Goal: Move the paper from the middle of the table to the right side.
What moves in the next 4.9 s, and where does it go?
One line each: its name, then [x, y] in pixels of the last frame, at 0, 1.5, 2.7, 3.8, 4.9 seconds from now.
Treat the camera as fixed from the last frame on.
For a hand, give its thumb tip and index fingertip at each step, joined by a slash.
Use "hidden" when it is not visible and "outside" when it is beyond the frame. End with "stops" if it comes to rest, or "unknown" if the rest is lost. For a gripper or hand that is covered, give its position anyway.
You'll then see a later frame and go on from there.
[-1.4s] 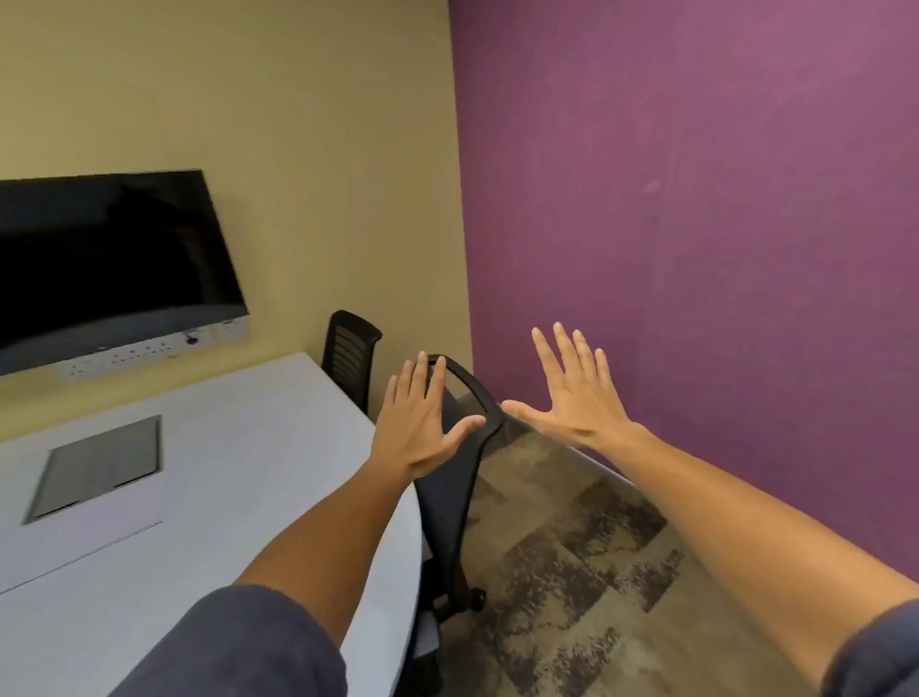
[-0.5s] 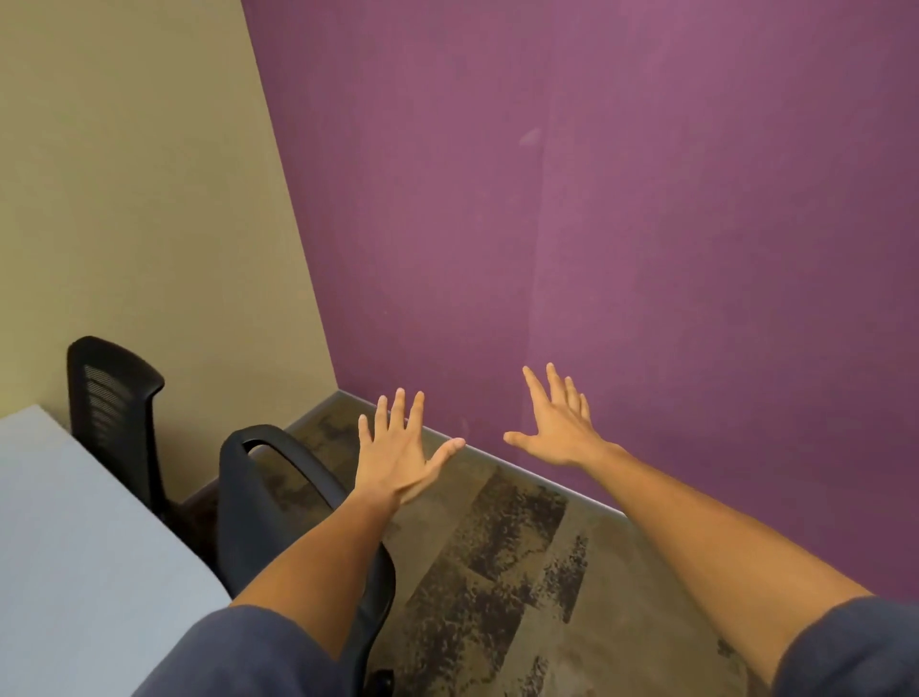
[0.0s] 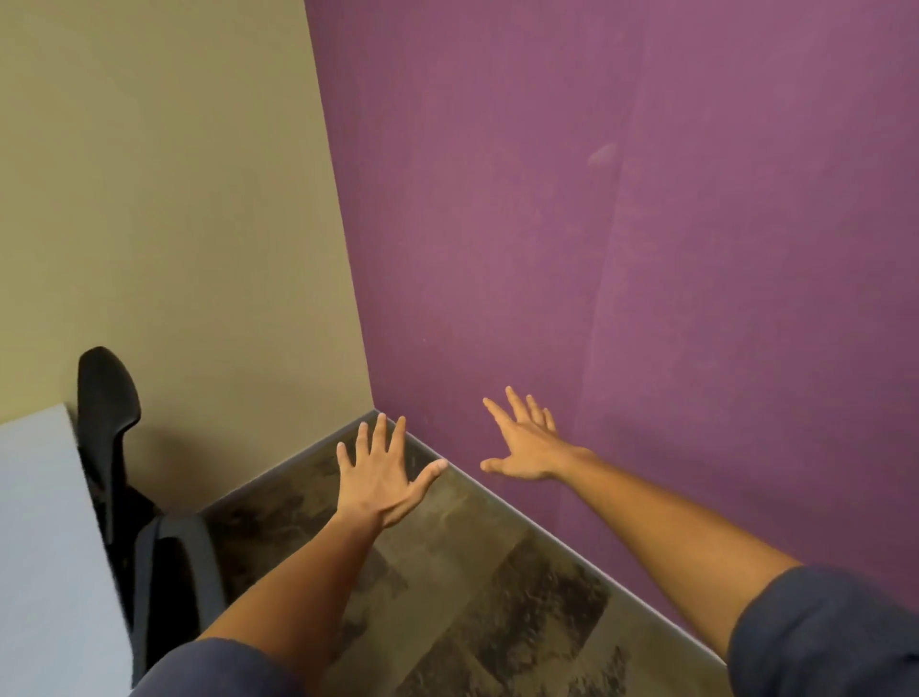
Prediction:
left hand: [443, 454]/[398, 413] [192, 342]/[134, 344] outside outside outside
right hand: [480, 462]/[489, 392] [215, 340]/[189, 316] outside outside outside

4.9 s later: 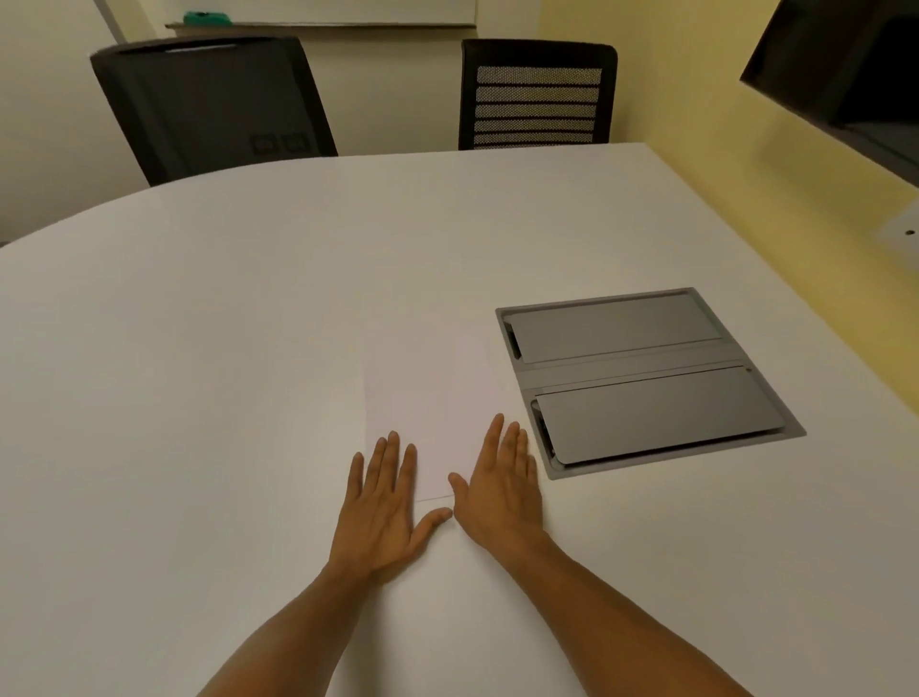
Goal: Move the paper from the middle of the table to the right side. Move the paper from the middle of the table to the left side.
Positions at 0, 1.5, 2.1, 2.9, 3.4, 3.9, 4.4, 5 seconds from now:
white paper sheet: [438, 410] [469, 390] [658, 525] outside outside [767, 688] stops
left hand: [442, 505]/[408, 450] [362, 428]/[325, 415] [578, 507]/[549, 515] outside outside/[637, 652] [670, 684]/[593, 563] [451, 577]/[391, 504] [445, 553]/[409, 477]
right hand: [451, 468]/[505, 415] [520, 425]/[523, 414] [791, 595]/[786, 568] outside outside [736, 678]/[817, 600] [503, 582]/[571, 501] [445, 508]/[518, 447]

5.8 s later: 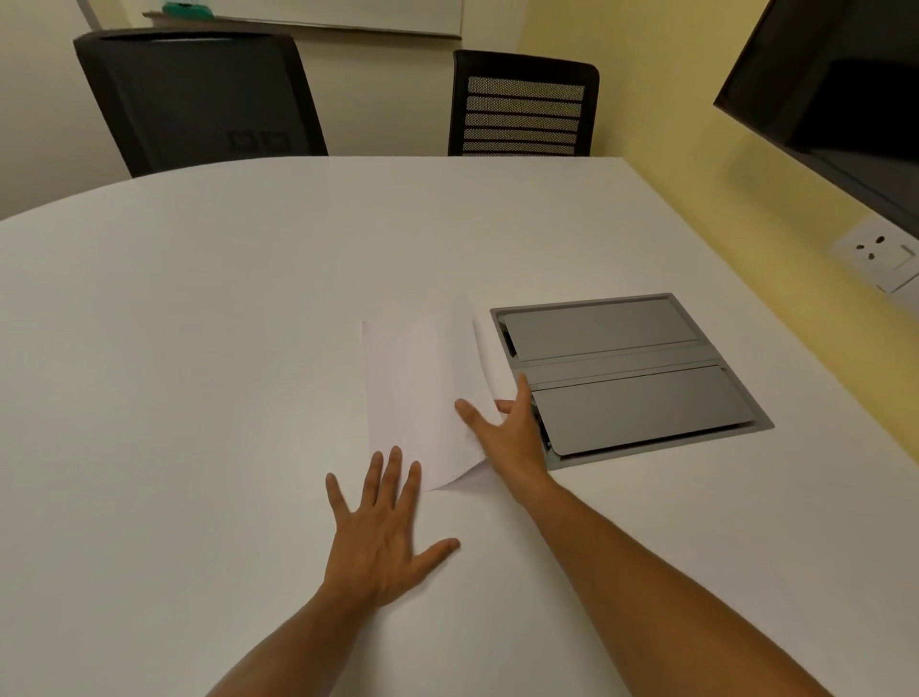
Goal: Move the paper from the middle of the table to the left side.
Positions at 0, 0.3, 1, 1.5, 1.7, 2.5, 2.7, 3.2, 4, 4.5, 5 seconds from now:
white paper sheet: [431, 395] [438, 399] [400, 456] [197, 671] outside outside outside outside outside stops
left hand: [452, 537]/[413, 471] [453, 535]/[412, 464] [254, 496]/[275, 503] outside outside outside outside outside outside unknown
right hand: [460, 401]/[517, 377] [494, 429]/[499, 427] [465, 551]/[468, 534] outside outside outside outside outside outside unknown

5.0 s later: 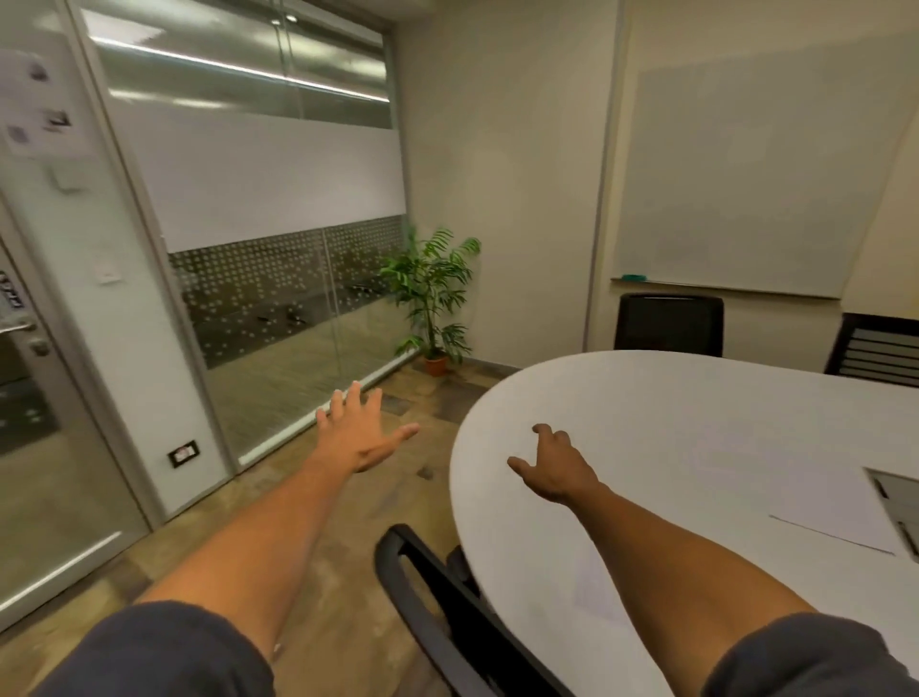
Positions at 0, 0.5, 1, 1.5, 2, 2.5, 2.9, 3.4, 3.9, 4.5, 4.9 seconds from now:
left hand: [416, 423]/[375, 385] [251, 391]/[225, 363] [278, 354]/[259, 336] [309, 314]/[300, 302] [356, 286]/[361, 279] [430, 272]/[429, 266] [470, 261]/[472, 260] [526, 254]/[531, 248] [578, 247]/[582, 245] [638, 241]/[651, 241] [682, 247]/[698, 248]
right hand: [509, 460]/[536, 430] [335, 411]/[360, 385] [342, 361]/[359, 346] [354, 323]/[370, 311] [394, 299]/[411, 291] [456, 282]/[470, 276] [499, 279]/[512, 272] [543, 265]/[559, 257] [595, 252]/[612, 244] [650, 249]/[671, 244] [696, 256]/[719, 254]

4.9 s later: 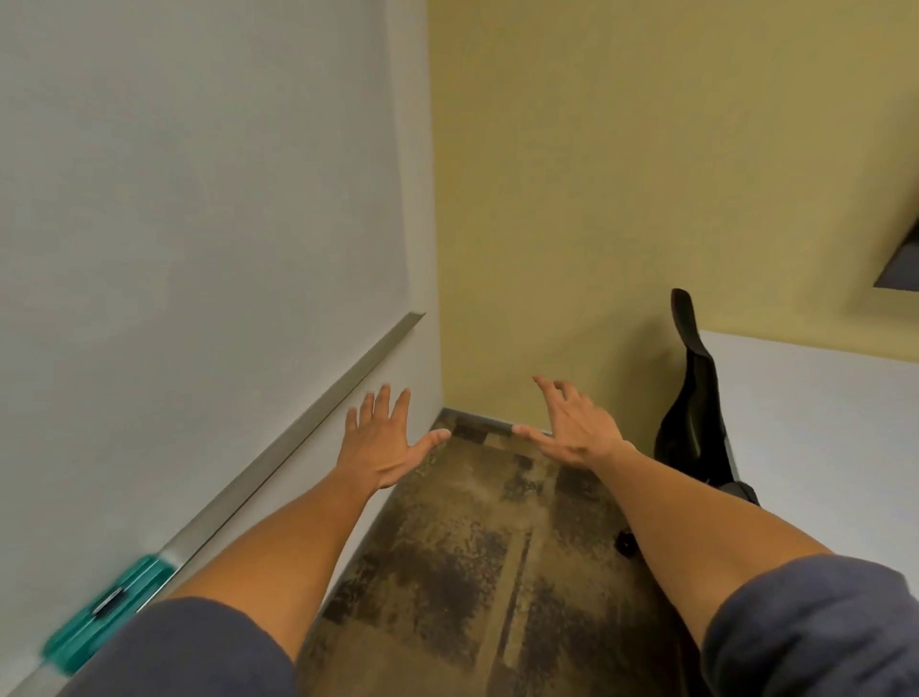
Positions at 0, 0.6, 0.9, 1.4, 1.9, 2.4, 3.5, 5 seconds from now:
left hand: [446, 429]/[405, 384] [590, 323]/[571, 302] [635, 312]/[631, 293] [796, 332]/[813, 313] outside outside outside outside
right hand: [514, 422]/[538, 373] [649, 346]/[680, 326] [704, 339]/[744, 327] [867, 399]/outside outside outside outside outside

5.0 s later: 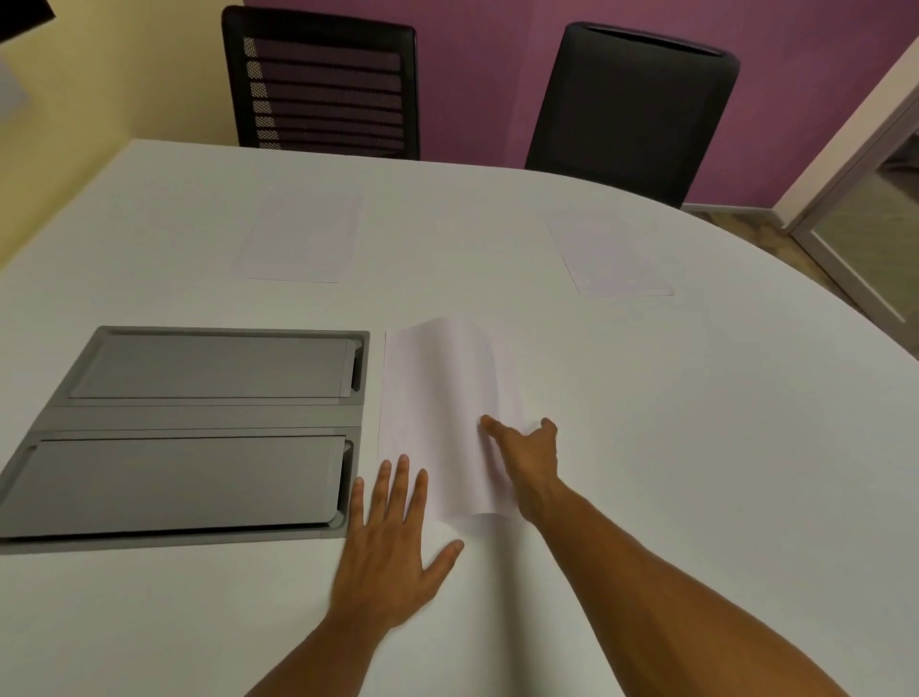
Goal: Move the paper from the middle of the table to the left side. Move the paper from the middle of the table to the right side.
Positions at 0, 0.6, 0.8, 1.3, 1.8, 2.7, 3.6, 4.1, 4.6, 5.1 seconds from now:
white paper sheet: [445, 417] [447, 405] [447, 405] [443, 406] [465, 424] outside outside outside outside outside
left hand: [459, 541]/[420, 477] [463, 543]/[424, 478] [463, 544]/[424, 478] [461, 543]/[421, 476] [458, 548]/[411, 462] outside outside outside outside outside/[295, 693]
right hand: [490, 417]/[547, 419] [431, 461]/[487, 404] [435, 463]/[488, 413] [434, 456]/[499, 383] [519, 440]/[521, 432] outside outside outside outside outside/[481, 656]

